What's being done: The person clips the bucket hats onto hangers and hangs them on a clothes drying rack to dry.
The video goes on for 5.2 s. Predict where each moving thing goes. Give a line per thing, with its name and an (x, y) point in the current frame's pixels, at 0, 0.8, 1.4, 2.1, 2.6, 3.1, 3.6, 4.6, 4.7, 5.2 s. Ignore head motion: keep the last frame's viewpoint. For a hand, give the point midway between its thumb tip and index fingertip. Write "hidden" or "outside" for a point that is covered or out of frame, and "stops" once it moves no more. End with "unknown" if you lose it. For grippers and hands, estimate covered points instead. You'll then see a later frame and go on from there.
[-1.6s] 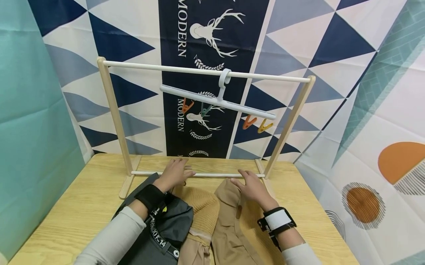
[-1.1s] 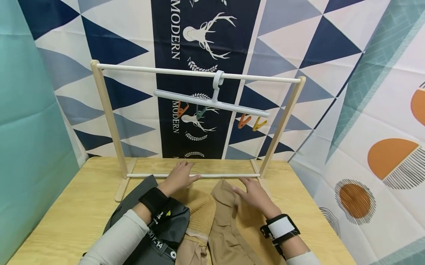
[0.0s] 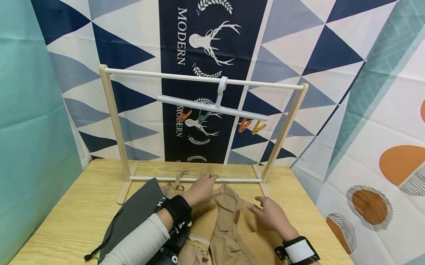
left hand: (228, 184) (233, 196) (237, 203) (242, 210) (248, 207) (246, 214) stops
right hand: (259, 204) (264, 215) (278, 229) (280, 231) (278, 234) (278, 234) (282, 236) stops

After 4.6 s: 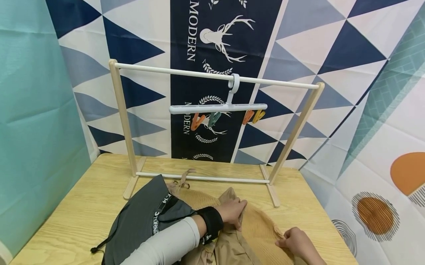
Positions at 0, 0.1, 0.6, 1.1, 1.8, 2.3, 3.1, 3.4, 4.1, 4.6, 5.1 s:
tan bucket hat with woven crown: (252, 240) (251, 240) (252, 239) (253, 240) (253, 238) (253, 238) (257, 235) (257, 233) (260, 229) (259, 225) (258, 219)
left hand: (252, 218) (252, 218) (251, 218) (252, 218) (253, 217) (255, 206) (257, 196) (257, 192) (256, 187) (252, 182) (249, 177)
right hand: (290, 243) (290, 243) (290, 242) (290, 242) (292, 241) (291, 237) (289, 221) (289, 216) (292, 214) (287, 204) (283, 194)

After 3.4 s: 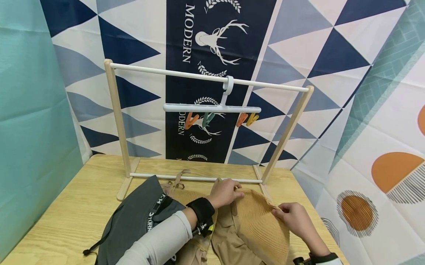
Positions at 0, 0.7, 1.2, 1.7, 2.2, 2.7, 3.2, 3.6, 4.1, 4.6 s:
tan bucket hat with woven crown: (251, 231) (253, 227) (253, 223) (252, 217) (251, 209) (252, 201) (255, 195) (256, 190) (257, 185) (257, 179)
left hand: (251, 191) (250, 187) (246, 181) (242, 176) (240, 172) (238, 169) (239, 167) (240, 162) (240, 157) (245, 150)
right hand: (281, 214) (284, 212) (280, 202) (276, 193) (272, 184) (272, 176) (272, 168) (272, 161) (272, 154) (271, 151)

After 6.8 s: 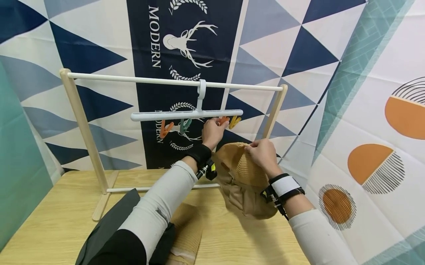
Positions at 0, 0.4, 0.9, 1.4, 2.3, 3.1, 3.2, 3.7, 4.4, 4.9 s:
light blue hanger with colored clips: (199, 113) (197, 112) (197, 112) (197, 112) (196, 113) (191, 113) (191, 113) (186, 113) (184, 114) (181, 113)
left hand: (232, 121) (231, 124) (234, 131) (245, 137) (254, 139) (251, 139) (250, 141) (247, 139) (245, 138) (244, 135)
right hand: (254, 148) (255, 151) (260, 153) (260, 150) (254, 146) (254, 150) (253, 149) (253, 153) (248, 155) (248, 148)

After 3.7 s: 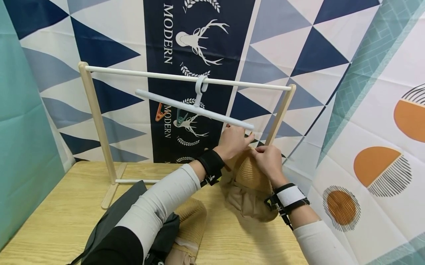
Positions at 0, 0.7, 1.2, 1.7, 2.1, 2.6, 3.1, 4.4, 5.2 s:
tan bucket hat with woven crown: (248, 182) (242, 180) (241, 176) (241, 178) (239, 178) (236, 179) (233, 179) (229, 182) (218, 177)
left hand: (254, 137) (252, 135) (252, 133) (251, 136) (249, 139) (248, 140) (246, 145) (241, 150) (225, 155)
right hand: (259, 151) (255, 153) (254, 145) (250, 149) (248, 151) (248, 152) (249, 154) (247, 161) (238, 174)

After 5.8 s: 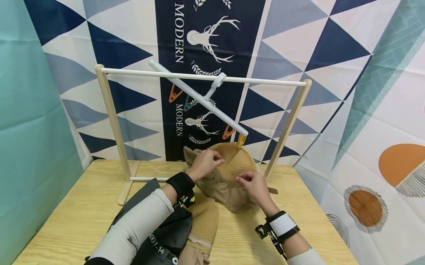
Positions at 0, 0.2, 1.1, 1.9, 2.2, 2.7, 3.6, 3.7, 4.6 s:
left hand: (230, 161) (228, 163) (212, 173) (205, 185) (203, 186) (202, 189) (202, 197) (201, 197) (198, 200)
right hand: (244, 179) (241, 181) (228, 191) (223, 205) (222, 212) (221, 213) (221, 216) stops

